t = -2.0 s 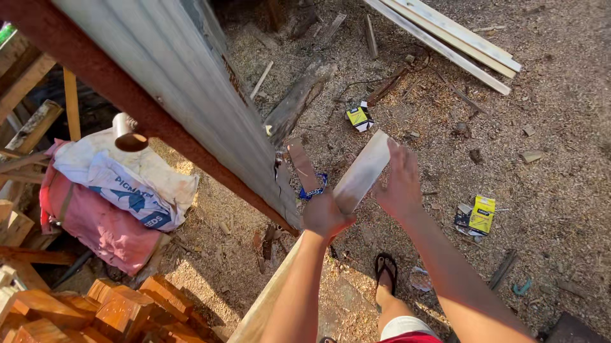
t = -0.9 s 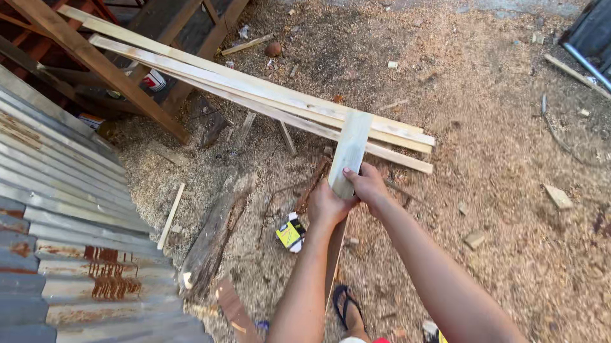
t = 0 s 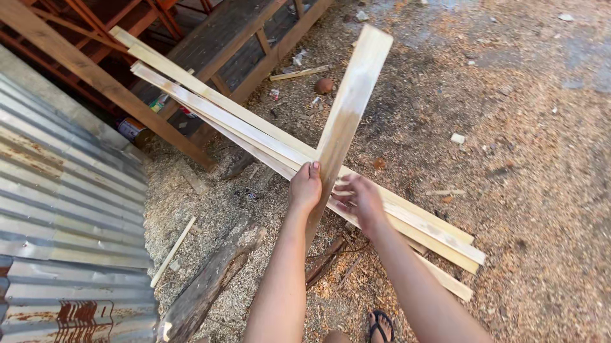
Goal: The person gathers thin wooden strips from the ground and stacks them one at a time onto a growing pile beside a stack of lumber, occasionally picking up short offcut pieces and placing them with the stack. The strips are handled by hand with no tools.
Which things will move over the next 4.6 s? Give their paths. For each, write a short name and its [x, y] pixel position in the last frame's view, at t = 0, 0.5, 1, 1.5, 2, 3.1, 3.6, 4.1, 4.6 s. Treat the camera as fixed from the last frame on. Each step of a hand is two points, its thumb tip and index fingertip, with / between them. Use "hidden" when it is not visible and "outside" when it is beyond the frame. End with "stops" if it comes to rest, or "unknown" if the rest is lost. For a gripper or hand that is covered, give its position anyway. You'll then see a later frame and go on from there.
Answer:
pale wooden strip with brown stain: [329, 164] [301, 116] [251, 106] [215, 95] [224, 111] [222, 139] [225, 147] [238, 151] [242, 143]
left hand: [319, 162]/[320, 168] [289, 116]/[294, 129] [249, 140]/[258, 148] [201, 70]/[209, 82] [221, 115]/[225, 126] [206, 127]/[213, 137] [218, 135]/[217, 140] [231, 147]/[231, 151] [234, 131]/[236, 140]
right hand: [352, 176]/[342, 180] [296, 151]/[296, 158] [259, 73]/[260, 79] [228, 136]/[228, 141] [222, 96]/[227, 101] [229, 154]/[228, 156] [231, 152]/[227, 152] [245, 158]/[247, 158] [250, 151]/[253, 154]

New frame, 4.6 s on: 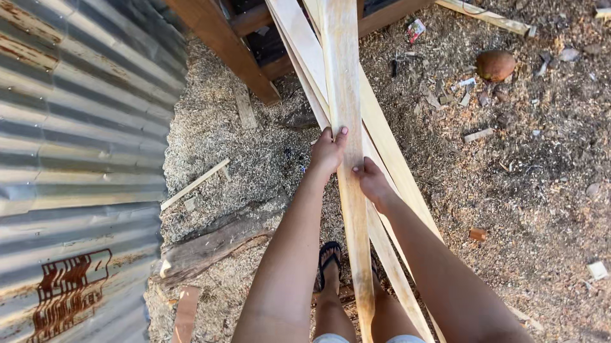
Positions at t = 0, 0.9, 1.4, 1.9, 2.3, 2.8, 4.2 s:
pale wooden strip with brown stain: [349, 157] [365, 133] [332, 117] [332, 117] [332, 117] [332, 117] hidden
left hand: [348, 128]/[340, 133] [358, 102]/[347, 93] [329, 102]/[311, 72] [296, 140]/[266, 112] [256, 206]/[204, 182] outside outside
right hand: [353, 167]/[351, 163] [364, 153]/[385, 126] [351, 121]/[355, 79] [324, 153]/[325, 98] [282, 204]/[278, 150] [127, 339]/[95, 321] outside

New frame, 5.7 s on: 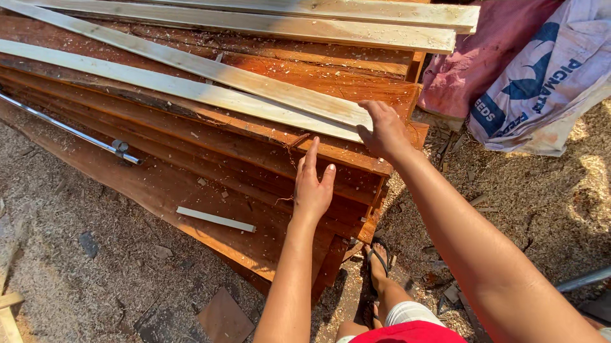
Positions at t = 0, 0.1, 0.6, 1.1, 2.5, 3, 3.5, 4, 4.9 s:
pale pinkish wooden strip: [196, 65] [207, 69] [224, 84] [274, 190] outside hidden hidden hidden hidden
left hand: [333, 167]/[316, 138] [336, 172]/[323, 149] [347, 174]/[338, 150] [407, 259]/[435, 232] outside outside outside unknown
right hand: [359, 127]/[361, 104] [355, 133]/[366, 108] [364, 155]/[364, 126] [458, 307]/[468, 257] outside outside unknown

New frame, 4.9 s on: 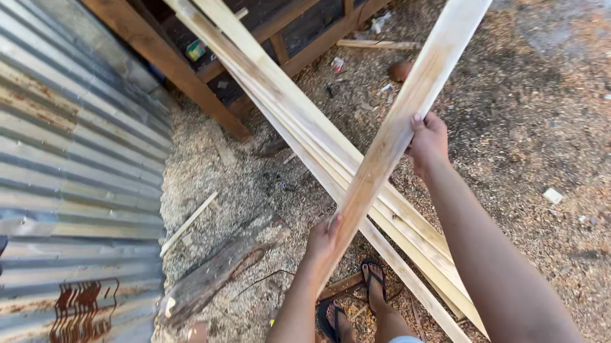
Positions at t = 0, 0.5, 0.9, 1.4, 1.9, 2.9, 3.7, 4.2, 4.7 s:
pale pinkish wooden strip: [374, 171] [339, 92] [338, 127] [322, 140] [306, 145] [309, 123] [318, 92] [286, 65] [286, 65]
left hand: [338, 211]/[341, 223] [322, 106]/[325, 124] [313, 141]/[319, 158] [321, 154]/[320, 169] [304, 155]/[305, 163] [324, 144]/[324, 151] [328, 108]/[330, 126] [290, 121]/[292, 111] [272, 134]/[264, 127]
right hand: [415, 114]/[408, 113] [332, 165]/[326, 166] [338, 137]/[338, 147] [318, 122]/[318, 129] [304, 131]/[308, 140] [342, 156]/[337, 168] [351, 118]/[352, 125] [328, 97]/[326, 97] [291, 121]/[288, 105]

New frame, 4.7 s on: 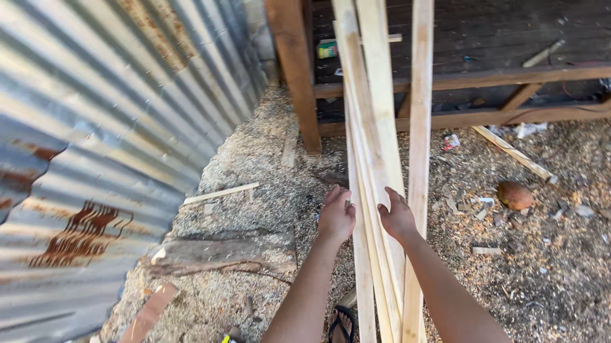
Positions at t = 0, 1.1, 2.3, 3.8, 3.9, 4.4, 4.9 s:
left hand: [353, 206]/[349, 192] outside outside outside outside outside outside
right hand: [379, 204]/[387, 184] outside outside outside outside outside outside

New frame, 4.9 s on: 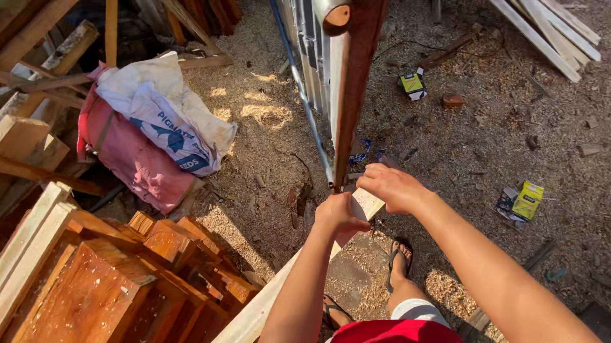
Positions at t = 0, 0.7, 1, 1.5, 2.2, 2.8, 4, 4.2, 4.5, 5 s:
whitish wooden strip: [263, 305] [566, 132] [593, 75] outside outside outside outside outside outside outside
left hand: [366, 229]/[350, 206] [549, 145]/[521, 125] [566, 104]/[545, 90] outside/[572, 3] outside outside outside outside outside outside
right hand: [389, 203]/[364, 189] [555, 114]/[540, 114] [569, 71]/[551, 77] outside outside outside outside outside outside outside

